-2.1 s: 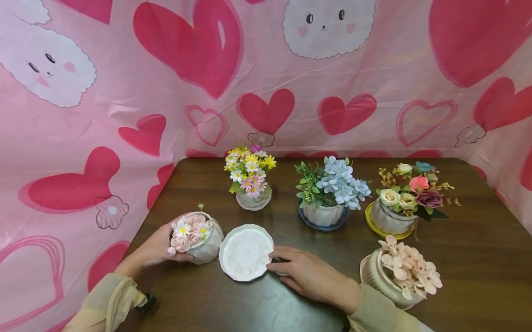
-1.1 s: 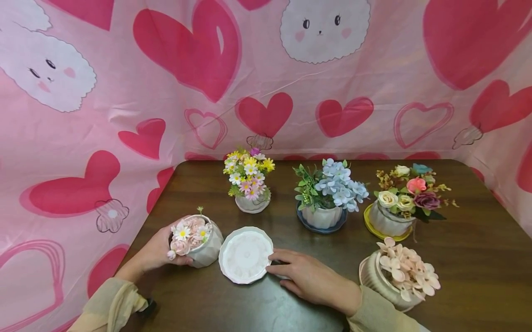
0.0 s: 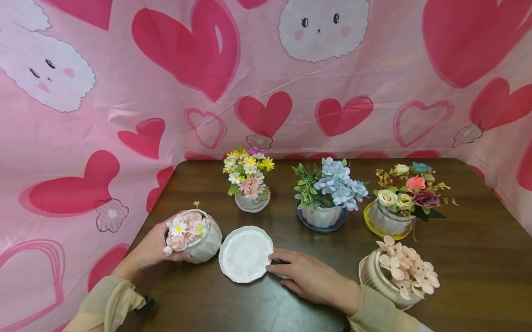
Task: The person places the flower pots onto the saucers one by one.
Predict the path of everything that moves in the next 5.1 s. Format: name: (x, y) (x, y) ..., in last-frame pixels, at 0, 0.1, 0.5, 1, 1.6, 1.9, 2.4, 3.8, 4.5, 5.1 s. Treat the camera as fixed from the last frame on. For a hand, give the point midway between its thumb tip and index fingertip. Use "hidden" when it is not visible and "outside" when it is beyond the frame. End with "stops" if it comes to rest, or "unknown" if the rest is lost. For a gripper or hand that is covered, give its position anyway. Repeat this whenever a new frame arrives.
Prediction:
white pot with pink roses and daisies: (195, 236) (194, 234) (199, 236) (211, 238) (223, 237) (228, 239) (234, 239) (241, 242) (246, 244) (247, 246)
white faceted saucer: (246, 255) (246, 254) (249, 255) (254, 258) stops
left hand: (187, 237) (187, 237) (190, 237) (203, 237) (217, 236) (223, 238) (228, 238) (236, 240) (241, 243) (242, 246)
right hand: (273, 279) (273, 279) (276, 281) (281, 284) (284, 286) stops

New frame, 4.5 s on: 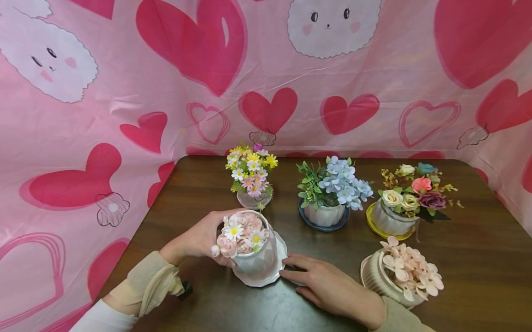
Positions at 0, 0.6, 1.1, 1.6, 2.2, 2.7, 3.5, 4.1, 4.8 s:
left hand: (243, 240) (245, 243) (245, 243) (246, 244) (247, 244) (247, 244) (249, 246) stops

